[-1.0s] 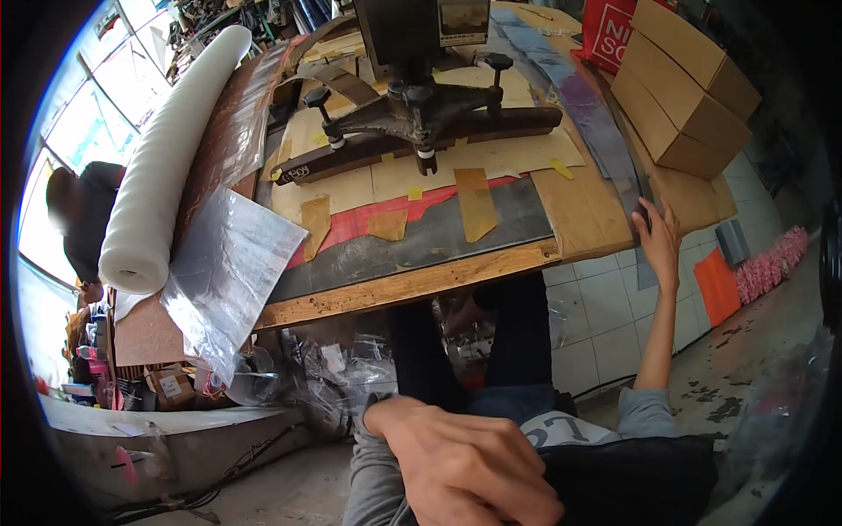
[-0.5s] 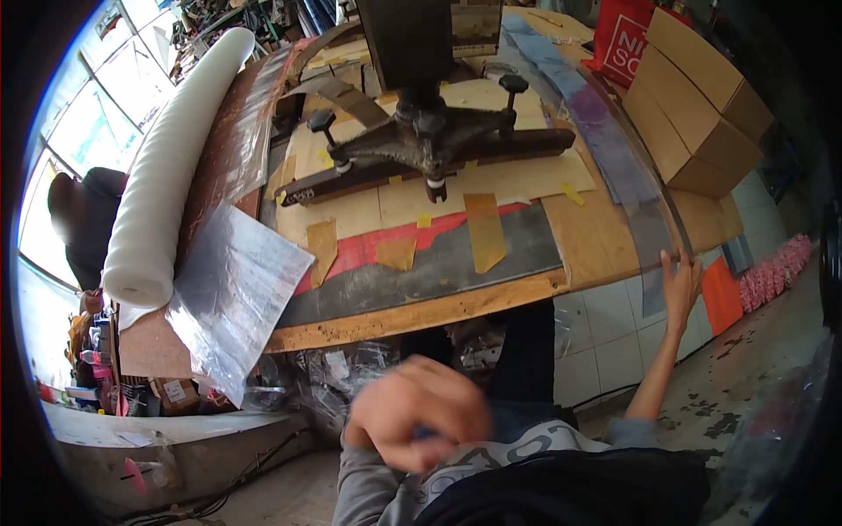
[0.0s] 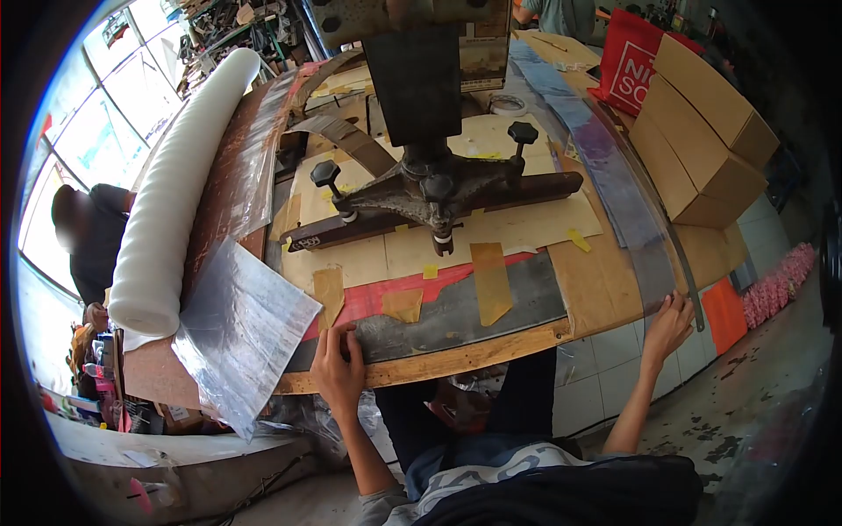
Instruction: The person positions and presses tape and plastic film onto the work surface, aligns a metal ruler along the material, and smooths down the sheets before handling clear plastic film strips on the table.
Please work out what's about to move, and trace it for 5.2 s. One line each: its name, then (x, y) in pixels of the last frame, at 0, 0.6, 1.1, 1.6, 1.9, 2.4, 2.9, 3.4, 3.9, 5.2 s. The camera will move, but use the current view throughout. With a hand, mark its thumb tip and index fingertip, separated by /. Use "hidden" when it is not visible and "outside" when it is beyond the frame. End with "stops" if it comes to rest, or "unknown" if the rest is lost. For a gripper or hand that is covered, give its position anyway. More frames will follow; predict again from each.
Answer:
clear plastic film strip: (631, 217) (634, 230) (645, 270) (644, 358) (584, 411) (589, 379) (470, 350) (414, 361) (464, 355) (472, 368)
left hand: (349, 334)/(349, 330) (348, 333)/(348, 329) (413, 343)/(412, 331) (627, 353)/(648, 331) (568, 437)/(585, 428) (493, 460)/(499, 445) (461, 423)/(461, 417) (417, 453)/(427, 438) (457, 420)/(464, 410) (440, 312)/(431, 280)
right hand: (668, 297)/(679, 294) (686, 304)/(681, 320) (712, 353)/(709, 345) (749, 498)/(752, 481) unknown

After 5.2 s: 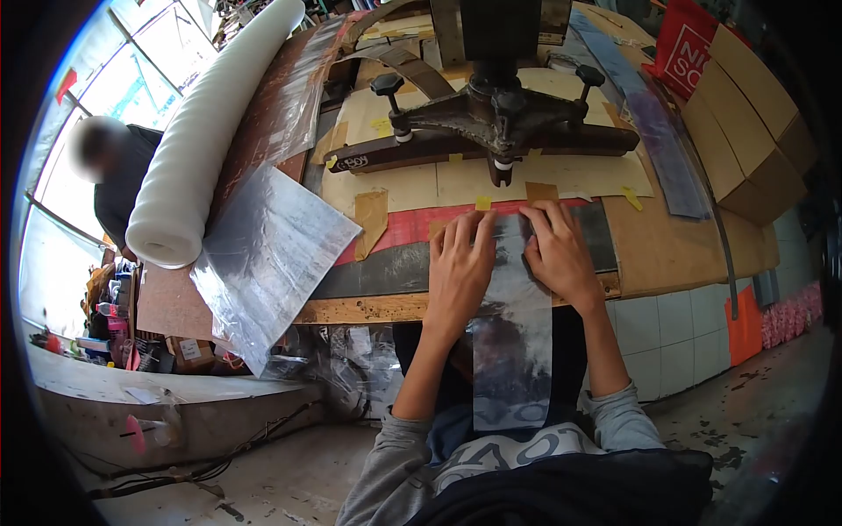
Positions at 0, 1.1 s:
left hand: (491, 245)/(486, 208) (494, 252)/(489, 233)
right hand: (532, 242)/(528, 212) (536, 248)/(530, 232)

